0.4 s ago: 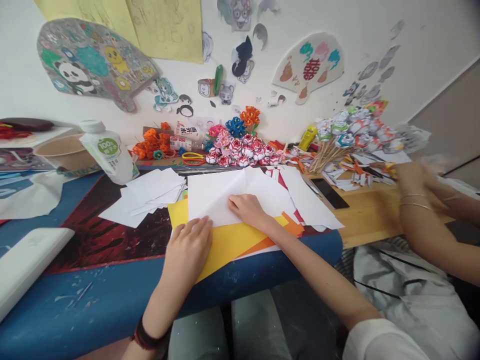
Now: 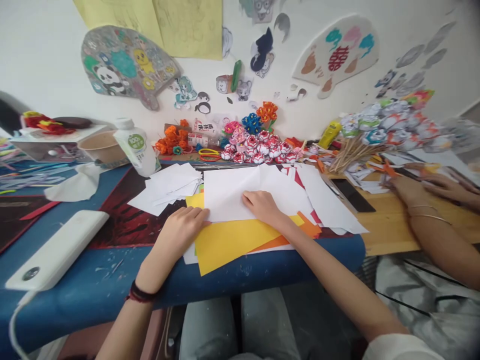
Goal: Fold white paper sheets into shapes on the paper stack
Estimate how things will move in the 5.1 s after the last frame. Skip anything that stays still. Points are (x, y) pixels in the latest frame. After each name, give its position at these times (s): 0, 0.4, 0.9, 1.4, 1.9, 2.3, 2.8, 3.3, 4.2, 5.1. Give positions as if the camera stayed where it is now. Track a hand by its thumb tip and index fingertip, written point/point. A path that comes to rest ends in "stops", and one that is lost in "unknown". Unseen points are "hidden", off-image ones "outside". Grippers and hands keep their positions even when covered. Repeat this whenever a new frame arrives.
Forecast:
left hand: (208, 222)/(206, 217) (200, 219)/(209, 213) (198, 219)/(204, 220) (186, 227)/(190, 232) (241, 226)/(239, 211) (220, 232)/(220, 216) (207, 235)/(206, 220) (211, 237)/(211, 217) (208, 238)/(205, 222) (227, 229)/(228, 214)

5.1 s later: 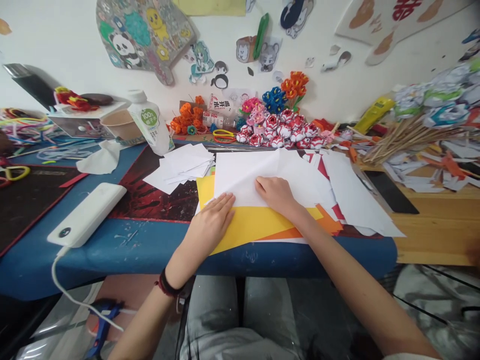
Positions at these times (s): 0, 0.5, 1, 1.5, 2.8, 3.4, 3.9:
left hand: (236, 213)/(238, 198) (220, 210)/(221, 195) (208, 212)/(209, 197) (248, 212)/(254, 201) (261, 186)/(270, 183) (263, 174)/(267, 171) (254, 168)/(262, 164)
right hand: (257, 182)/(260, 189) (258, 182)/(261, 189) (258, 183)/(260, 188) (264, 176)/(268, 188) (265, 185)/(265, 187) stops

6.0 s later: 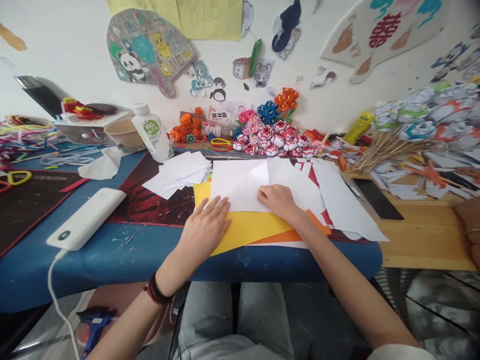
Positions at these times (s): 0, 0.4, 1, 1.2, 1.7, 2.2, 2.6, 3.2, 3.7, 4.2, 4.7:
left hand: (225, 219)/(229, 203) (200, 223)/(203, 208) (247, 196)/(260, 189) (253, 190)/(263, 184) (263, 178)/(271, 169) (267, 175)/(272, 166) (268, 172)/(273, 164) (254, 177)/(268, 166) (249, 171)/(253, 170) (253, 173)/(260, 167) (240, 184)/(249, 177)
right hand: (262, 193)/(264, 198) (262, 193)/(263, 198) (259, 192)/(261, 196) (260, 191)/(261, 196) (261, 192)/(262, 197) (261, 191)/(262, 197) (261, 191)/(262, 197) (260, 191)/(261, 196) (266, 175)/(262, 176) (263, 171)/(259, 162) (262, 172)/(255, 164)

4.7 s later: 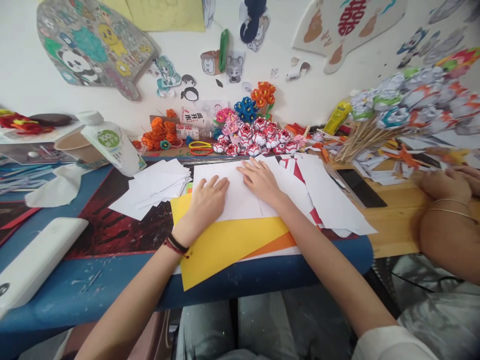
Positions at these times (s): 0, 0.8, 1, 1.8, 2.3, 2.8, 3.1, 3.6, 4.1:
white paper sheet: (234, 197) (229, 197) (227, 199) stops
left hand: (222, 192)/(231, 183) (175, 245)/(185, 223) (204, 241)/(211, 217) (202, 242)/(203, 220) (225, 234)/(227, 213) (204, 233)/(202, 212) (204, 232)/(201, 212) (197, 234)/(194, 214) (193, 240)/(189, 223)
right hand: (245, 175)/(238, 167) (245, 177)/(237, 170) (245, 177)/(237, 169) (245, 177)/(237, 168) (218, 195)/(207, 187) (212, 203)/(202, 191) (211, 217)/(195, 212) (210, 219)/(193, 213) (207, 223)/(190, 218)

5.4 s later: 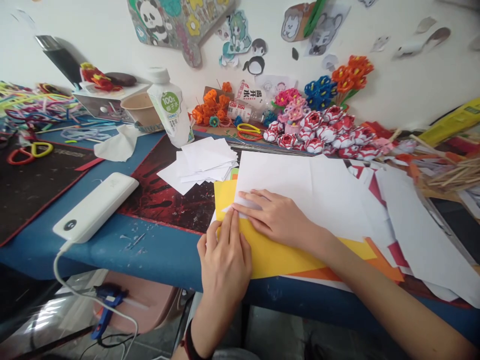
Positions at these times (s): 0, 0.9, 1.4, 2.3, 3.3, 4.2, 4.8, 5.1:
left hand: (240, 235)/(238, 209) (235, 230)/(234, 207) (233, 211)/(223, 204) (247, 205)/(233, 217) (234, 202)/(226, 215) (247, 196)/(237, 203) (257, 196)/(238, 199) (274, 193)/(261, 196)
right hand: (252, 218)/(233, 206) (253, 219)/(232, 206) (253, 218)/(237, 201) (253, 218)/(242, 198) (253, 218)/(241, 198) (257, 213)/(246, 195) (293, 174)/(280, 175) (302, 173)/(288, 174)

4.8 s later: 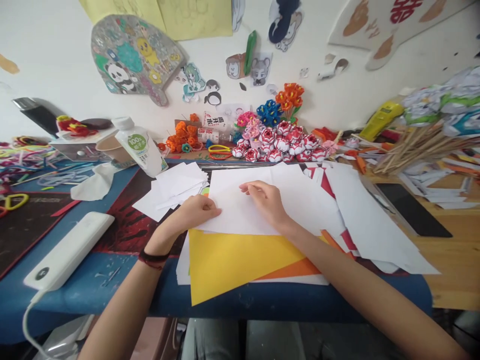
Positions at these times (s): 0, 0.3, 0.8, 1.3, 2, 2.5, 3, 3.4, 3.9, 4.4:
white paper sheet: (242, 208) (246, 209) (248, 208) (249, 206) (246, 208) (244, 208) (245, 206) (270, 187) (282, 177) (243, 196)
left hand: (223, 211)/(207, 218) (237, 206)/(227, 211) (248, 198)/(235, 199) (258, 189)/(249, 189) (259, 179)/(259, 183) (271, 173)/(266, 175) (277, 168)/(275, 170) (277, 119)/(275, 123) (231, 209)/(243, 207) (203, 219)/(213, 215)
right hand: (248, 187)/(239, 190) (258, 184)/(248, 187) (263, 178)/(256, 181) (266, 178)/(261, 182) (264, 176)/(262, 181) (264, 177)/(261, 181) (263, 178)/(259, 182) (313, 147)/(308, 154) (338, 143)/(326, 144) (290, 174)/(282, 171)

